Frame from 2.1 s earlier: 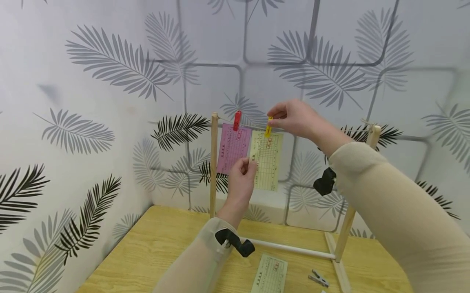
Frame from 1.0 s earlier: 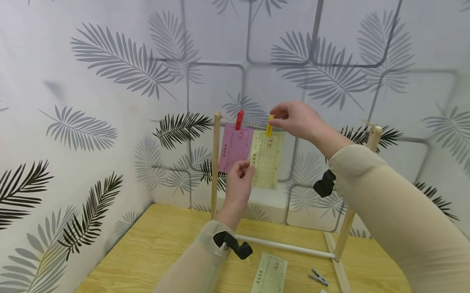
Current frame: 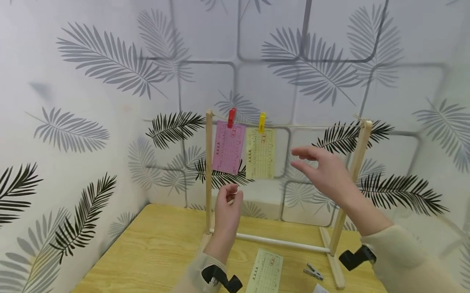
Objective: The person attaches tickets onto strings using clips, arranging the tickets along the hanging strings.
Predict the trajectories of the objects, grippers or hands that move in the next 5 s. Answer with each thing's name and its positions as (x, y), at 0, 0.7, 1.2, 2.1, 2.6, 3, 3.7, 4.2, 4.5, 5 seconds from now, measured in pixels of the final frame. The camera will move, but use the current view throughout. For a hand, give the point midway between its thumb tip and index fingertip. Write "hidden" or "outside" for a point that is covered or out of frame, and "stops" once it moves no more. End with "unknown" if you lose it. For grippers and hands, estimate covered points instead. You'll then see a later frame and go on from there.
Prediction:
left hand: (241, 186) (246, 211) (250, 222) (259, 238) (261, 243) (262, 246) (263, 252) (265, 256) (264, 257) (263, 253)
right hand: (288, 157) (302, 218) (304, 238) (311, 250) (311, 254) (313, 255) (313, 256) stops

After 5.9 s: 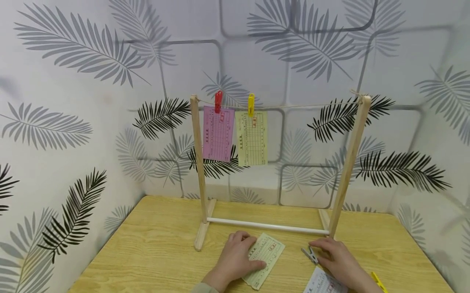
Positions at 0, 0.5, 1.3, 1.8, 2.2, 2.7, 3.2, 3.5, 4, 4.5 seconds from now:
yellow paper ticket: (264, 260) (263, 259) (263, 257) (261, 247) (262, 247) (262, 246) (263, 246) (263, 245) (263, 240) (264, 232)
gray clip: (311, 255) (308, 257) (307, 257) (307, 256) (307, 255) (307, 256) (307, 254) (307, 252) (309, 248) (314, 238)
left hand: (260, 243) (260, 244) (258, 245) (255, 234) (254, 236) (254, 236) (254, 235) (254, 235) (253, 233) (255, 226)
right hand: (307, 243) (307, 245) (309, 251) (309, 248) (309, 248) (307, 246) (307, 243) (307, 242) (308, 238) (314, 228)

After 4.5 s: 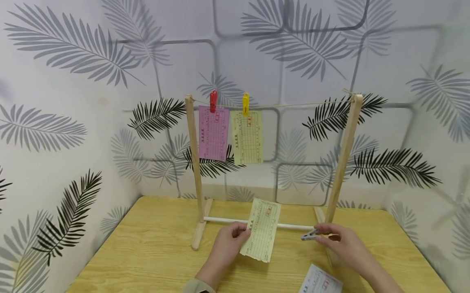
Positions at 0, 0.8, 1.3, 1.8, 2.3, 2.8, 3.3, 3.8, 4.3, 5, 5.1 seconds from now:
yellow paper ticket: (261, 230) (265, 213) (268, 195) (271, 180) (273, 169) (280, 160) (281, 156) (282, 153) (282, 149) stops
gray clip: (310, 235) (324, 195) (325, 148) (314, 114) (301, 99) (292, 95) (287, 97) (284, 101) (284, 105) (285, 109) (286, 109)
left hand: (251, 225) (254, 209) (257, 193) (259, 182) (262, 171) (266, 162) (268, 159) (268, 156) (267, 151) stops
right hand: (309, 226) (321, 186) (323, 145) (312, 112) (299, 94) (291, 90) (285, 90) (282, 94) (281, 97) (281, 102) (281, 103)

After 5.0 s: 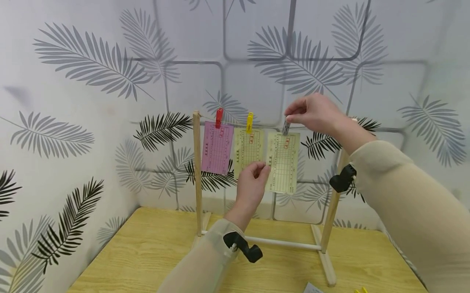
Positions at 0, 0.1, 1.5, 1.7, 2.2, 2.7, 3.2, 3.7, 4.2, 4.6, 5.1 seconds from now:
left hand: (269, 165) (268, 165) (267, 166) (266, 166) (265, 167) (263, 170) (258, 172) (253, 180) (254, 195) (257, 208) (264, 219)
right hand: (283, 120) (283, 121) (280, 124) (279, 123) (279, 123) (285, 121) (295, 123) (302, 146) (314, 184) (325, 210) (337, 226)

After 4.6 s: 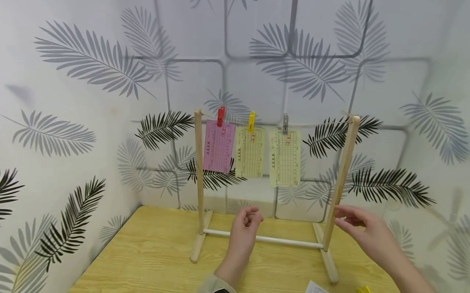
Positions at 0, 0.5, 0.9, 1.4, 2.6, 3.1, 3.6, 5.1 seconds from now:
white paper ticket: (316, 288) (316, 288) (316, 288) (316, 288) (316, 288) (323, 292) (321, 290) (306, 275)
left hand: (259, 206) (266, 218) (274, 230) (285, 245) (304, 276) (304, 284) (303, 283) (291, 259)
right hand: (327, 208) (339, 225) (349, 238) (357, 250) (362, 268) (361, 270) (360, 273) (361, 279)

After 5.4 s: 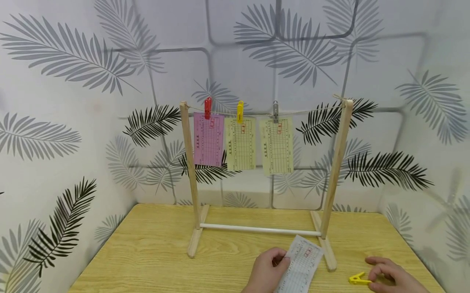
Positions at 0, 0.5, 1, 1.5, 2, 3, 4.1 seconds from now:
white paper ticket: (300, 265) (298, 265) (298, 264) (298, 265) (299, 264) (302, 257) (304, 205)
yellow clip: (359, 279) (359, 279) (359, 275) (362, 267) (363, 265) (369, 223) (363, 142)
left hand: (287, 249) (286, 248) (286, 248) (286, 248) (286, 248) (289, 240) (290, 193)
right hand: (359, 265) (355, 261) (354, 258) (357, 258) (359, 253) (364, 210) (355, 137)

